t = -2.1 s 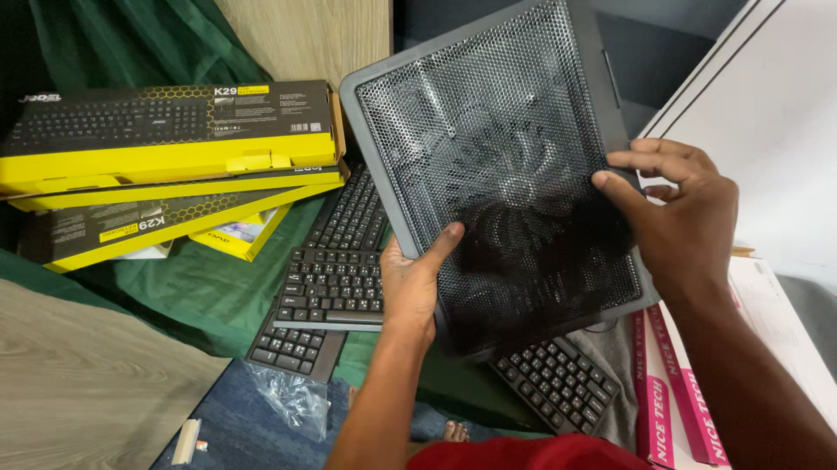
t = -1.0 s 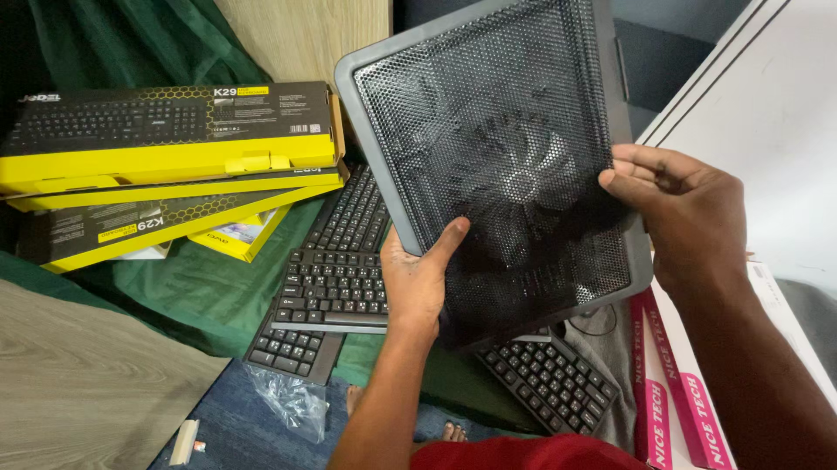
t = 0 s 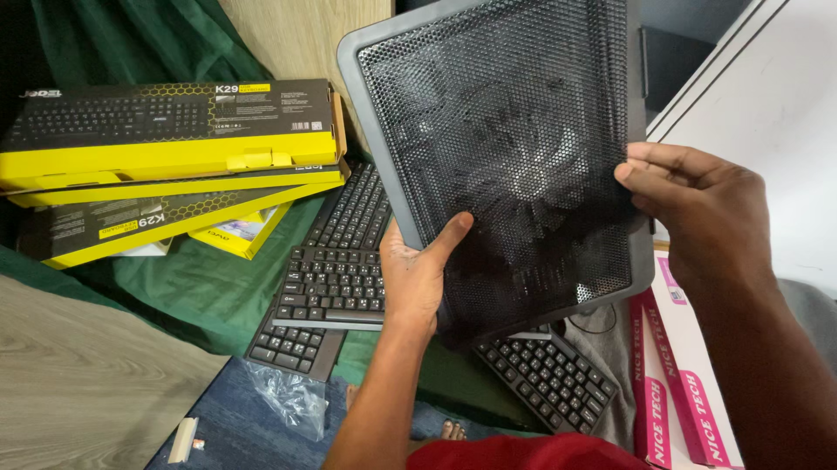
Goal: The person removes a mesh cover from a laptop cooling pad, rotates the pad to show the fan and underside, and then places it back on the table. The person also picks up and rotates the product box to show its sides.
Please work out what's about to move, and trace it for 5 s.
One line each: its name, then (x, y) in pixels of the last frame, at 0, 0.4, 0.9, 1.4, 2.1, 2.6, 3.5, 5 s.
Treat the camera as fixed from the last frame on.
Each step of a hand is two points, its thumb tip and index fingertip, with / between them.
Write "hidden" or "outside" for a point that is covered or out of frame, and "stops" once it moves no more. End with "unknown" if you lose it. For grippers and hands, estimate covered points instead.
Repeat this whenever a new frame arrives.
black laptop cooling pad: (510, 167) (509, 164) (508, 164) (519, 171) (536, 183) (537, 185) (553, 178) (551, 194)
left hand: (468, 218)/(445, 192) (465, 219)/(440, 192) (458, 221)/(442, 200) (464, 231)/(454, 215) (472, 234)/(464, 220) (474, 235)/(466, 221) (491, 232)/(480, 213) (494, 218)/(482, 199)
right hand: (627, 176)/(637, 158) (631, 173)/(642, 144) (627, 161)/(647, 137) (632, 170)/(654, 151) (646, 183)/(649, 169) (653, 184)/(651, 200) (659, 139)/(672, 88) (640, 162)/(633, 175)

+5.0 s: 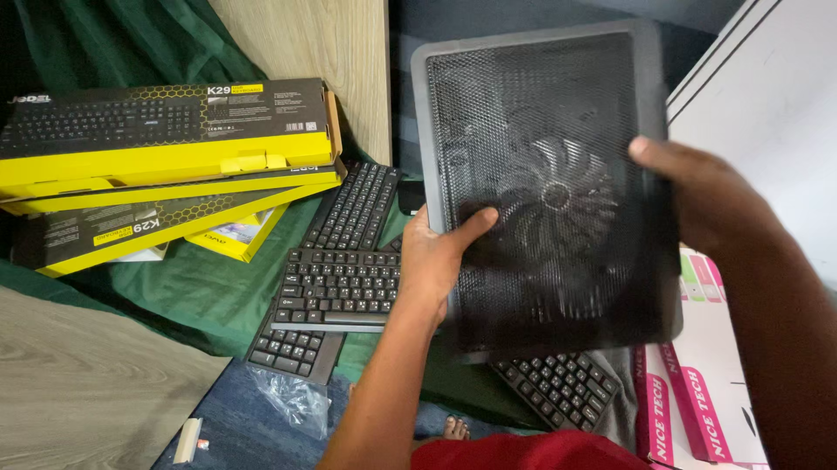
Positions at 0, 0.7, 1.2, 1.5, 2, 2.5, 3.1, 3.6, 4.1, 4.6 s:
black laptop cooling pad: (549, 191) (507, 203) (506, 196) (505, 202) (523, 209) (535, 161) (479, 213) (503, 185) (514, 178) (494, 170)
left hand: (492, 216)/(479, 197) (456, 205)/(443, 205) (456, 204)/(452, 191) (446, 225)/(440, 204) (460, 242)/(459, 224) (478, 212)/(468, 220) (493, 206)/(479, 198) (498, 226)/(481, 201) (497, 201)/(487, 200) (483, 192)/(465, 182)
right hand: (638, 156)/(631, 170) (614, 229)/(605, 227) (612, 226)/(598, 223) (602, 228)/(579, 232) (607, 207)/(594, 204) (606, 179)/(608, 172) (536, 245)/(526, 207) (566, 205)/(537, 212) (555, 221)/(551, 210) (541, 263)/(541, 278)

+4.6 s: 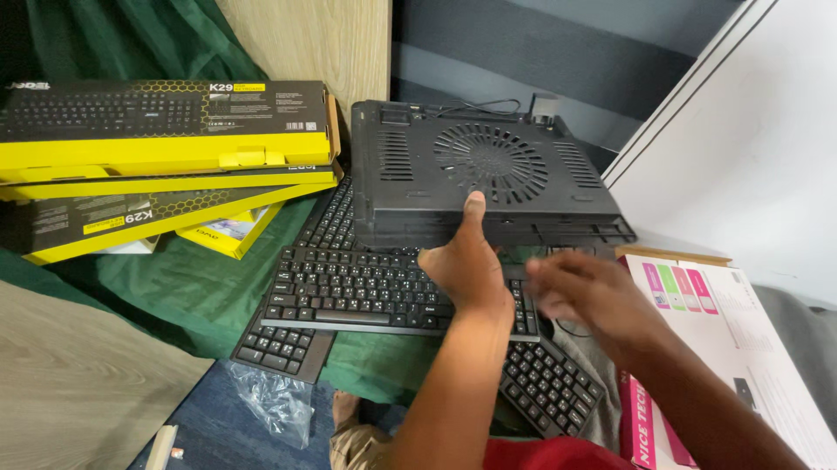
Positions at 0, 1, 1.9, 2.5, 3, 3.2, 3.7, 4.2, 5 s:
black laptop cooling pad: (487, 174) (476, 194) (467, 192) (469, 201) (451, 231) (463, 231) (471, 230) (475, 231) (479, 232)
left hand: (475, 194)/(457, 185) (468, 211)/(456, 199) (463, 205)/(455, 200) (454, 210)/(445, 207) (381, 213)/(398, 213) (384, 210)/(403, 210) (389, 214)/(403, 209) (390, 220)/(399, 214) (405, 220)/(409, 215)
right hand: (530, 265)/(529, 281) (509, 269)/(505, 233) (505, 267)/(501, 235) (565, 221)/(561, 211) (565, 204)/(579, 180) (556, 217)/(540, 218) (573, 210)/(555, 213) (589, 184)/(569, 211) (602, 170)/(601, 204)

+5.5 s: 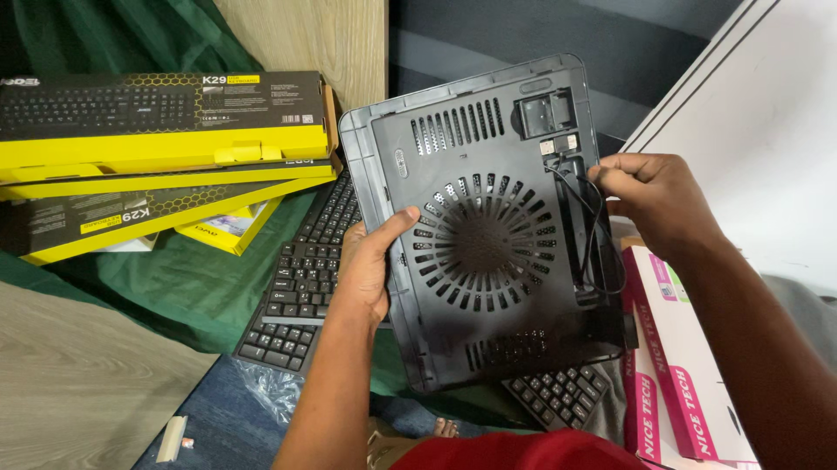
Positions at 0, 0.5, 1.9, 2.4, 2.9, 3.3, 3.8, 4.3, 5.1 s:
black laptop cooling pad: (484, 230) (484, 235) (477, 233) (475, 235) (478, 238) (456, 208) (447, 215) (454, 231) (456, 182)
left hand: (412, 212)/(417, 211) (410, 213)/(414, 209) (404, 199)/(394, 188) (407, 200)/(399, 188) (407, 202)/(399, 192) (380, 181)/(374, 173) (374, 201)/(368, 193) (387, 224)/(376, 215) (394, 185)/(390, 185)
right hand: (595, 176)/(586, 193) (596, 174)/(591, 197) (594, 235)/(584, 256) (590, 242)/(584, 253) (590, 240)/(583, 257) (643, 216)/(594, 227) (602, 240)/(590, 241) (607, 234)/(606, 231) (591, 230)/(566, 229)

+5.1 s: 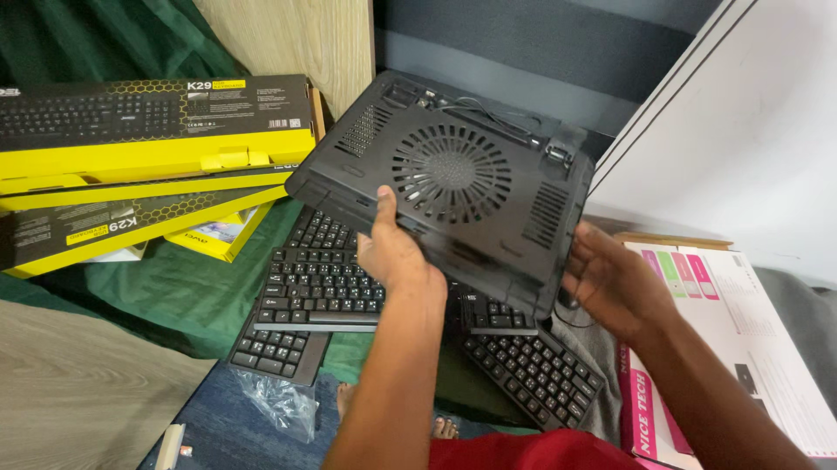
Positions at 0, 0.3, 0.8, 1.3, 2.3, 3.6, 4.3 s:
black laptop cooling pad: (447, 187) (472, 190) (497, 182) (486, 147) (493, 144) (556, 144) (554, 151)
left hand: (385, 191)/(382, 191) (424, 202)/(417, 195) (438, 197)/(423, 196) (429, 188)/(419, 182) (454, 196)/(429, 201) (396, 192)/(436, 182) (487, 200)/(474, 183)
right hand: (582, 231)/(558, 230) (579, 231)/(566, 223) (628, 206)/(602, 217) (617, 204)/(601, 195) (569, 207)/(568, 201) (617, 203)/(617, 192) (622, 208)/(608, 205)

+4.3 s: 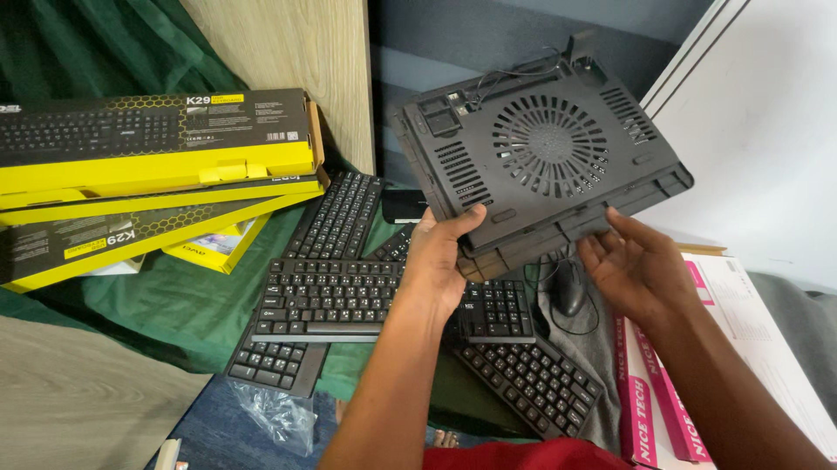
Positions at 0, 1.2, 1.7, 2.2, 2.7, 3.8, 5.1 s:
black laptop cooling pad: (545, 159) (542, 163) (537, 160) (530, 161) (532, 171) (514, 192) (464, 160)
left hand: (481, 208)/(468, 191) (485, 214)/(474, 194) (498, 210)/(485, 193) (494, 217)/(479, 196) (492, 222)/(478, 203) (451, 210)/(445, 203) (457, 223)/(427, 205)
right hand: (614, 214)/(600, 211) (590, 215)/(592, 206) (553, 226)/(549, 221) (548, 237)/(548, 230) (548, 242)/(549, 240) (599, 195)/(569, 211) (551, 248)/(545, 251)

